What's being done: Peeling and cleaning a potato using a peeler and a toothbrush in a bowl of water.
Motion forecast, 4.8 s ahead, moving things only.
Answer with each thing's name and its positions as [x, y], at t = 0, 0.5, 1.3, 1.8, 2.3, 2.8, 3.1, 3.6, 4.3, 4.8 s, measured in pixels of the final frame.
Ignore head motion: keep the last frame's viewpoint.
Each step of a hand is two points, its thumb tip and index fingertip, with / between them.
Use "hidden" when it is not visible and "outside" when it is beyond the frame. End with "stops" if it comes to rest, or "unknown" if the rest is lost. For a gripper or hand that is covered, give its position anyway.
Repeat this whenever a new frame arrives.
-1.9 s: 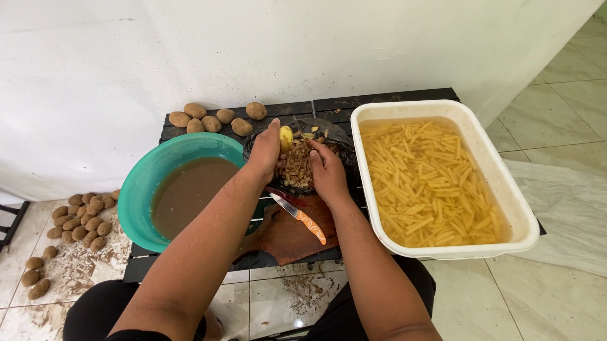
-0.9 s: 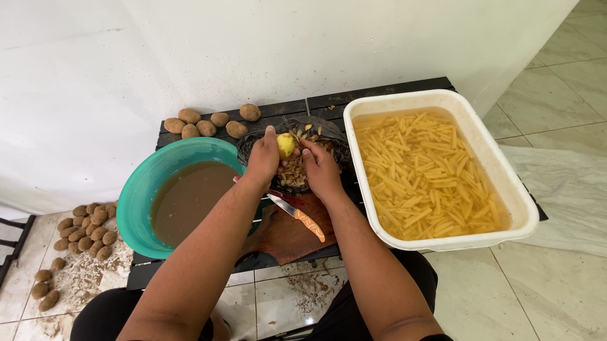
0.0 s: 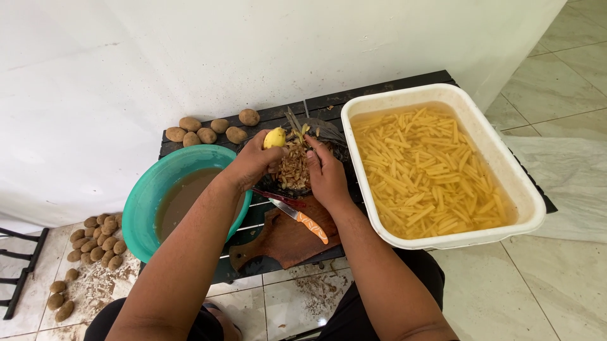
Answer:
peeled yellow potato: [275, 139] [274, 145] [262, 140] [268, 141] [271, 145] [266, 135] [269, 143] [268, 142] [269, 144] [267, 149]
metal peeler: [298, 129] [280, 132] [276, 136] [292, 129] [280, 134] [283, 131] [280, 135] [286, 132] [291, 134] [277, 142]
left hand: [285, 153]/[284, 136] [283, 153]/[277, 133] [272, 155]/[275, 136] [277, 152]/[274, 136] [278, 153]/[274, 139] [275, 144]/[269, 126] [276, 150]/[270, 134] [270, 150]/[268, 132] [276, 153]/[270, 135] [274, 156]/[262, 143]
right hand: [315, 150]/[306, 131] [303, 157]/[293, 139] [297, 159]/[287, 142] [307, 153]/[300, 136] [299, 154]/[291, 137] [304, 158]/[296, 139] [300, 156]/[292, 139] [309, 159]/[301, 141] [311, 155]/[302, 140] [297, 166]/[287, 150]

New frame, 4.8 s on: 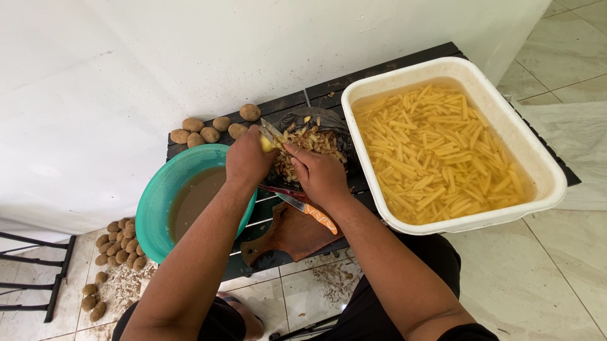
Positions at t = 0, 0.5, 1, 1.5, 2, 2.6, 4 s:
metal peeler: [274, 134] [280, 130] [272, 137] [291, 120] [275, 139] [268, 146] [268, 147]
right hand: [296, 156]/[286, 142] [303, 154]/[293, 137] [296, 158]/[284, 144] [308, 143]/[302, 127] [295, 158]/[285, 142] [294, 169]/[282, 151] [289, 168]/[282, 150]

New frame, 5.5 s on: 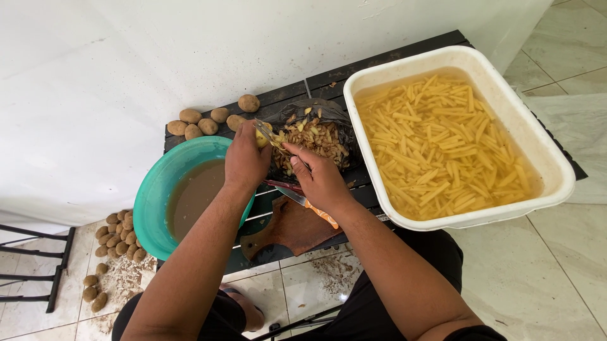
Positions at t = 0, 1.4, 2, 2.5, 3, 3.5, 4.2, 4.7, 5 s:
peeled yellow potato: [263, 134] [267, 133] [273, 139] [264, 135] [265, 136] [278, 143] [289, 164] [288, 164] [295, 166]
metal peeler: [270, 135] [273, 131] [285, 129] [270, 135] [276, 128] [291, 129] [304, 129] stops
left hand: [266, 144]/[256, 125] [268, 140]/[261, 123] [275, 144]/[270, 127] [266, 144]/[257, 126] [266, 147]/[258, 129] [277, 152]/[273, 135] [280, 174]/[286, 155] [281, 173]/[287, 154] [287, 175]/[293, 158]
right hand: [296, 158]/[284, 140] [298, 153]/[287, 134] [304, 147]/[296, 131] [296, 157]/[284, 140] [298, 156]/[289, 138] [305, 153]/[302, 136] [318, 148]/[316, 130] [313, 152]/[311, 136] [315, 150]/[313, 134]

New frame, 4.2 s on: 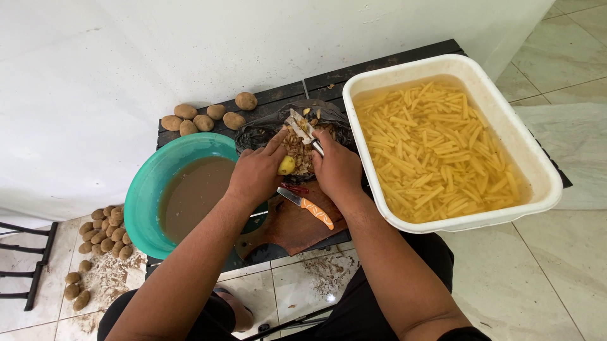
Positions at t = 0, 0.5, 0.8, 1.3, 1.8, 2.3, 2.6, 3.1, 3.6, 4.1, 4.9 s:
peeled yellow potato: [286, 165] [285, 164] [292, 167] [273, 134] [274, 132] [275, 128] [270, 133] [263, 135] [260, 131] [267, 135] [271, 137]
metal peeler: [303, 130] [301, 134] [302, 130] [299, 121] [306, 125] [301, 126] [287, 130] [276, 129] [275, 128] [290, 126] [288, 123]
left hand: [277, 174]/[283, 156] [278, 173]/[284, 154] [283, 176]/[290, 159] [274, 132]/[271, 127] [277, 123]/[280, 128] [275, 127]/[267, 124] [278, 144]/[274, 126] [272, 145]/[264, 122] [270, 139]/[258, 118] [277, 147]/[268, 123] [281, 150]/[269, 125]
right hand: [316, 149]/[315, 131] [310, 153]/[310, 137] [313, 151]/[311, 135] [314, 144]/[311, 127] [318, 142]/[312, 126] [315, 147]/[309, 128] [304, 155]/[294, 134] [295, 152]/[285, 135] [297, 151]/[286, 134] [307, 142]/[297, 127] [305, 138]/[297, 124]

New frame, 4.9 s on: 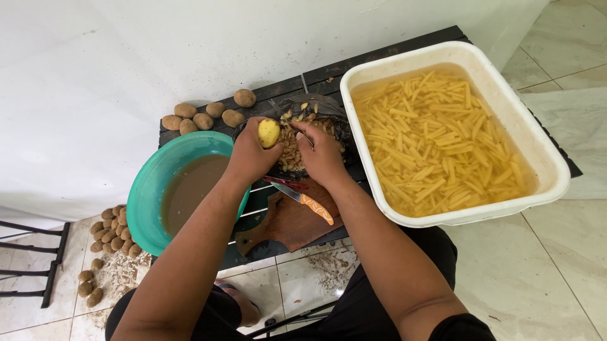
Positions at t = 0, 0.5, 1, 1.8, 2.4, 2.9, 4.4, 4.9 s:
metal peeler: [285, 117] [269, 122] [269, 128] [269, 125] [272, 122] [282, 140] [286, 129] [268, 127]
left hand: [279, 145]/[267, 121] [272, 137]/[264, 127] [267, 138]/[261, 122] [268, 139]/[260, 123] [274, 141]/[262, 127] [282, 149]/[268, 135] [283, 144]/[268, 127] [270, 135]/[262, 123]
right hand: [303, 132]/[294, 118] [295, 143]/[282, 127] [293, 150]/[280, 133] [293, 147]/[281, 132] [299, 143]/[286, 127] [291, 145]/[283, 134] [303, 143]/[295, 132] [292, 147]/[281, 132]

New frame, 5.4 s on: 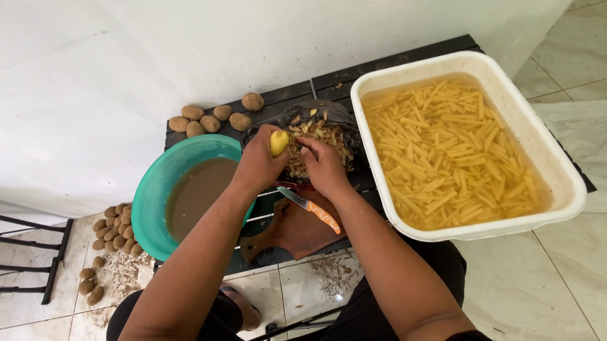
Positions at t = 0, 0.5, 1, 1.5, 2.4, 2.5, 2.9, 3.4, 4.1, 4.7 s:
peeled yellow potato: [279, 142] [269, 141] [270, 136] [267, 135] [272, 137] [271, 137] [264, 134] [279, 137] [279, 130] [274, 116]
metal peeler: [292, 135] [277, 132] [283, 132] [295, 125] [303, 126] [303, 123] [278, 129] [294, 114] [291, 118] [318, 105]
left hand: [287, 152]/[281, 135] [275, 145]/[269, 134] [273, 144]/[266, 122] [274, 145]/[266, 122] [281, 145]/[272, 126] [283, 148]/[270, 128] [279, 143]/[269, 123] [289, 142]/[281, 125] [286, 138]/[276, 120] [280, 122]/[270, 105]
right hand: [308, 146]/[300, 135] [299, 154]/[289, 140] [306, 154]/[294, 138] [315, 144]/[306, 129] [317, 143]/[311, 129] [314, 144]/[309, 129] [301, 156]/[293, 137] [313, 138]/[305, 121] [313, 144]/[304, 127] [331, 135]/[325, 114]

